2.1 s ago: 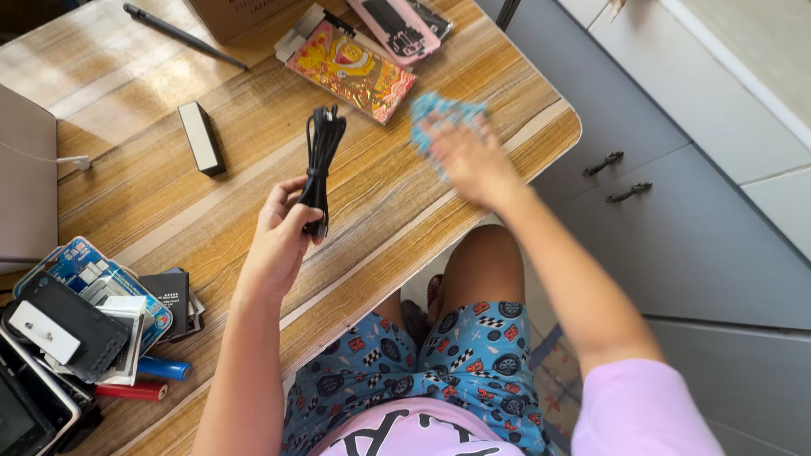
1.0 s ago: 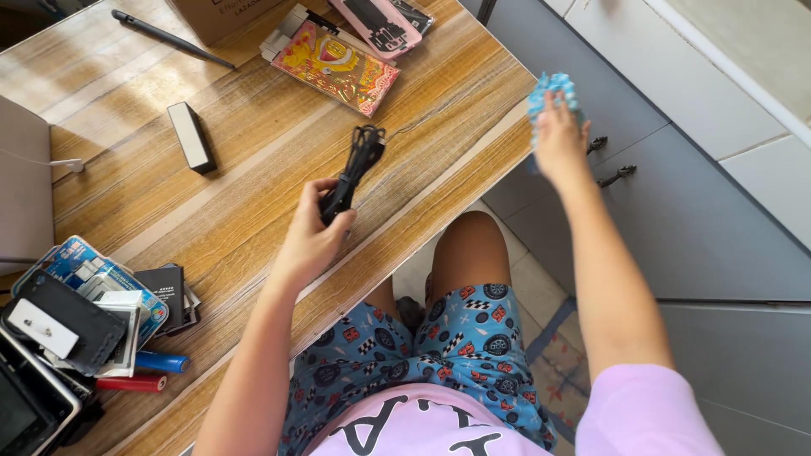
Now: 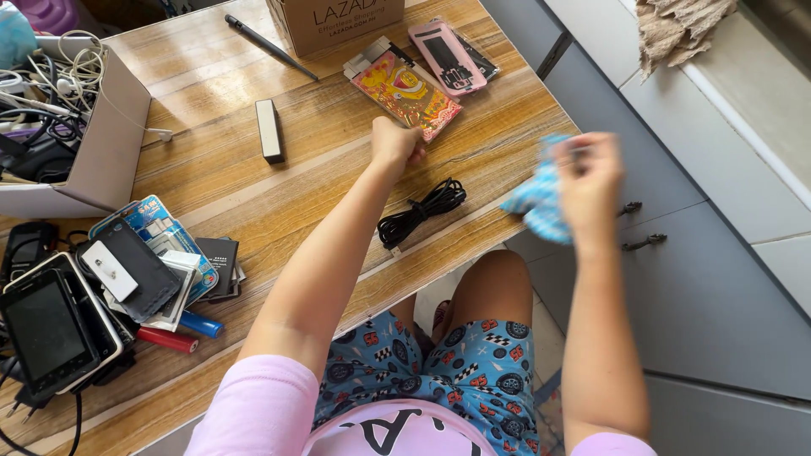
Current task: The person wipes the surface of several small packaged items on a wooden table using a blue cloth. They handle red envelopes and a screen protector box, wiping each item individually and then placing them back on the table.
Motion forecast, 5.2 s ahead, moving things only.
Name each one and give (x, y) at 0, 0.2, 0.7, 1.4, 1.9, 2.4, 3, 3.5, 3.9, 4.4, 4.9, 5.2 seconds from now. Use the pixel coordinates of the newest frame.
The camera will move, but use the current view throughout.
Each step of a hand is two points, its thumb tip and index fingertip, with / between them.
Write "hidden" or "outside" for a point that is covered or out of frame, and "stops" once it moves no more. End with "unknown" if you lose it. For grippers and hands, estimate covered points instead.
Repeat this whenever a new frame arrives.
blue and white cloth: (542, 196) (478, 236) (543, 230) (521, 182) (553, 152) (554, 148) (550, 151) (553, 173) (527, 176) (584, 146) (616, 178) (536, 160)
clear plastic envelope sleeve: (405, 95) (403, 91) (490, 134) (523, 151) (507, 174) (508, 174) (508, 174) (512, 170) (517, 171) (521, 174) (530, 157) (512, 175)
left hand: (419, 131)/(414, 139) (407, 122)/(405, 127) (446, 166)/(443, 151) (471, 205)/(465, 146) (483, 213)/(454, 150) (485, 210)/(453, 149) (487, 210)/(451, 154) (484, 209)/(448, 152) (478, 210)/(447, 154) (484, 211)/(459, 161) (483, 183)/(496, 165) (484, 205)/(474, 178)
right hand: (556, 143)/(572, 146) (450, 197)/(455, 181) (572, 166)/(578, 182) (476, 197)/(468, 171) (530, 145)/(526, 128) (524, 147)/(523, 126) (525, 148)/(525, 124) (528, 186)/(529, 161) (490, 181)/(484, 155) (585, 156)/(578, 135) (654, 162)/(650, 145) (546, 167)/(545, 145)

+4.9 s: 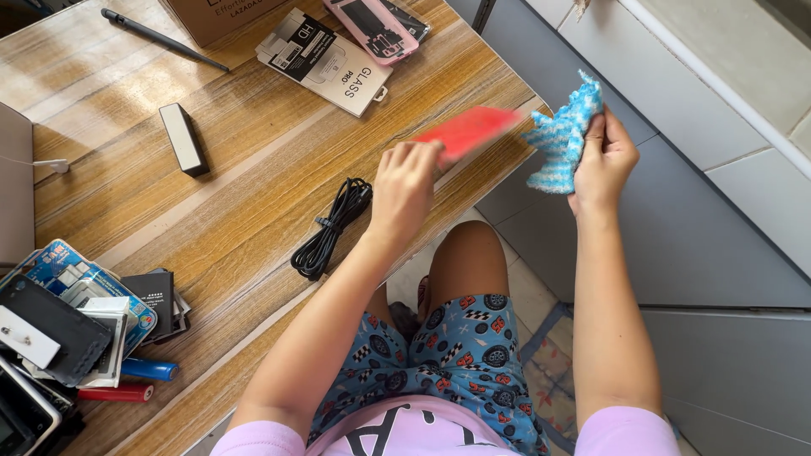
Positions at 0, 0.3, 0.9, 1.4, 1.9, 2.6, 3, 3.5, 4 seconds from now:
blue and white cloth: (563, 137) (481, 130) (469, 141) (457, 150) (446, 146) (468, 152) (538, 111) (566, 122) (458, 138)
clear plastic envelope sleeve: (469, 132) (456, 152) (446, 150) (468, 147) (464, 150) (470, 141) (464, 152) (468, 144) (456, 133)
left hand: (428, 166)/(437, 144) (434, 188)/(418, 160) (433, 194)/(391, 137) (437, 202)/(386, 138) (441, 193)/(398, 136) (434, 198)/(396, 143) (441, 202)/(403, 145) (432, 167)/(422, 140) (415, 167)/(420, 160)
right hand: (598, 115)/(592, 97) (491, 137)/(487, 113) (441, 150)/(431, 131) (425, 167)/(411, 150) (447, 161)/(436, 139) (430, 176)/(426, 148) (518, 115)/(516, 98) (597, 96)/(591, 84) (444, 167)/(437, 150)

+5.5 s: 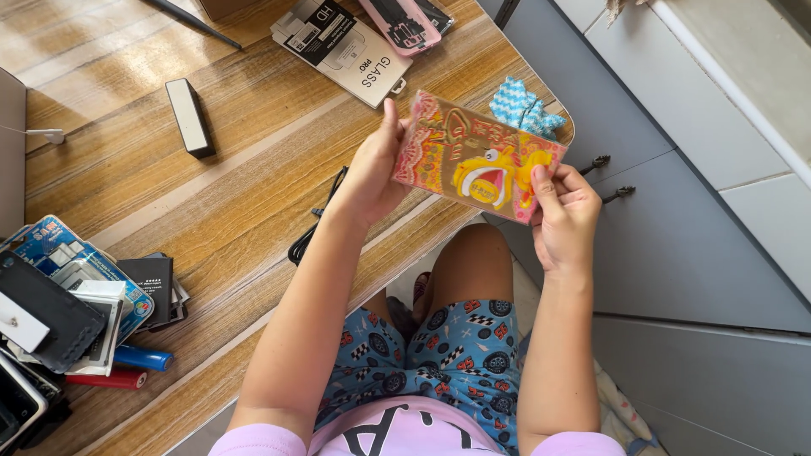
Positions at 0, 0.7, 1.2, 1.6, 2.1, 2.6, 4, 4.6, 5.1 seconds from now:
clear plastic envelope sleeve: (478, 158) (489, 166) (441, 166) (436, 132) (431, 143) (429, 144) (358, 133) (373, 137) (405, 148)
left hand: (389, 106)/(434, 125) (405, 110)/(396, 119) (411, 125)/(405, 106) (469, 178)/(432, 133) (466, 186)/(470, 143) (453, 179)/(456, 110) (413, 126)/(343, 140) (428, 140)/(381, 152) (414, 136)/(413, 140)
right hand: (542, 170)/(535, 167) (547, 181)/(543, 180) (457, 238)/(457, 224) (502, 184)/(496, 164) (479, 164)/(487, 149) (474, 162)/(487, 155) (408, 236)/(398, 222) (420, 213)/(420, 182) (449, 209)/(456, 190)

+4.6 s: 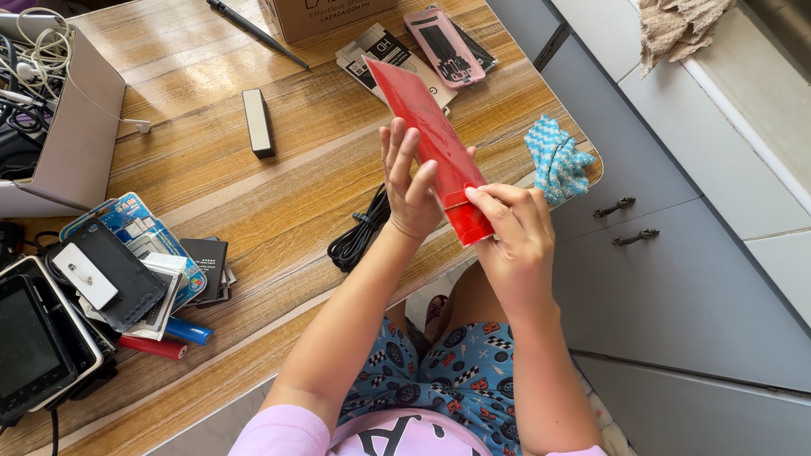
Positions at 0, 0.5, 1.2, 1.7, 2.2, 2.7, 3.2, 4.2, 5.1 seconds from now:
clear plastic envelope sleeve: (428, 146) (454, 158) (507, 160) (465, 177) (467, 172) (465, 172) (468, 178) (461, 178) (465, 189)
left hand: (473, 154)/(435, 158) (459, 150)/(461, 152) (480, 199)/(493, 123) (478, 215)/(492, 138) (485, 214)/(496, 135) (490, 229)/(491, 140) (491, 233)/(494, 142) (488, 215)/(490, 144) (482, 232)/(497, 156)
right hand: (463, 217)/(469, 186) (490, 216)/(500, 197) (525, 204)/(533, 191) (551, 190)/(558, 179) (506, 188)/(519, 184) (505, 184)/(510, 182) (518, 180)/(516, 180) (497, 181)/(515, 179) (516, 186)/(509, 162)

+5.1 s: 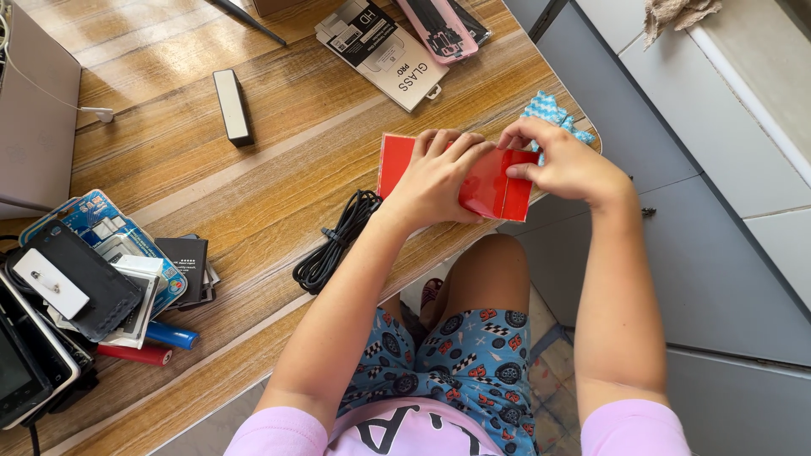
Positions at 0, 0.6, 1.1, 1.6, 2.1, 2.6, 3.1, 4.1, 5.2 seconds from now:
clear plastic envelope sleeve: (457, 176) (460, 175) (451, 162) (442, 156) (437, 150) (357, 119) (411, 126) (391, 128) (370, 130)
red envelope: hidden hidden (447, 162) (478, 154) (486, 141) (504, 132) (474, 176) stops
left hand: (476, 222)/(492, 141) (478, 223)/(494, 139) (479, 206)/(482, 126) (469, 197)/(473, 118) (470, 191)/(464, 106) (397, 146)/(367, 69) (444, 171)/(424, 82) (442, 163)/(416, 78) (413, 167)/(402, 82)
right hand: (511, 173)/(504, 146) (511, 176)/(528, 162) (509, 155)/(514, 152) (543, 143)/(545, 142) (533, 137)/(538, 130) (565, 119)/(566, 116) (484, 113)/(496, 110) (460, 136)/(459, 118) (570, 90)/(567, 88)

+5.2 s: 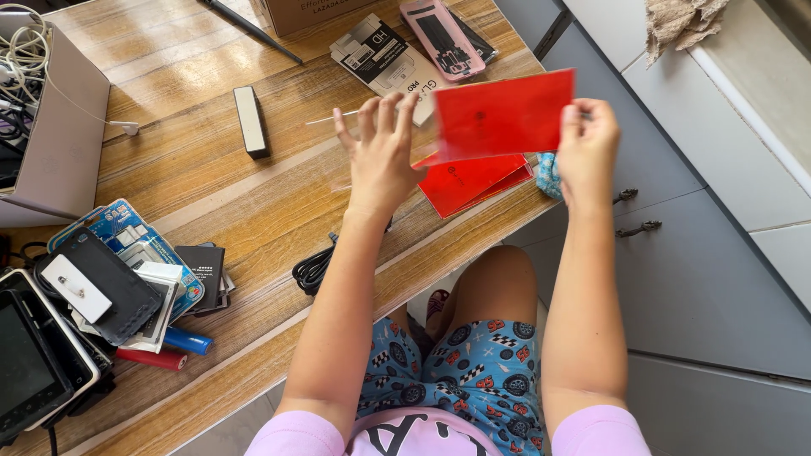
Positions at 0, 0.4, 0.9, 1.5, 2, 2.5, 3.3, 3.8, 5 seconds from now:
clear plastic envelope sleeve: (380, 142) (422, 113) (572, 95) hidden hidden hidden hidden hidden hidden
red envelope: (479, 187) (479, 187) (479, 187) (479, 187) (488, 175) (473, 150) (486, 126) (473, 152) (436, 162)
red envelope: (469, 177) (469, 177) (469, 177) (469, 177) (481, 181) (475, 165) (474, 182) (480, 188) (461, 202)
red envelope: (503, 117) (478, 158) (476, 166) (476, 166) (483, 184) (493, 178) (538, 205) (513, 211) (500, 220)
left hand: (421, 177)/(412, 96) (447, 142)/(403, 67) (479, 150)/(445, 83) (455, 193)/(428, 139) (459, 202)/(436, 157) (471, 189)/(461, 160) (468, 169)/(457, 135) (463, 178)/(449, 140) (493, 155)/(482, 158)
right hand: (573, 104)/(570, 103) (535, 120)/(551, 108) (563, 130)/(584, 110) outside (504, 192)/(514, 181) (500, 190)/(536, 168) (553, 212)/(574, 183) (527, 213)/(538, 187) (512, 216)/(511, 189)

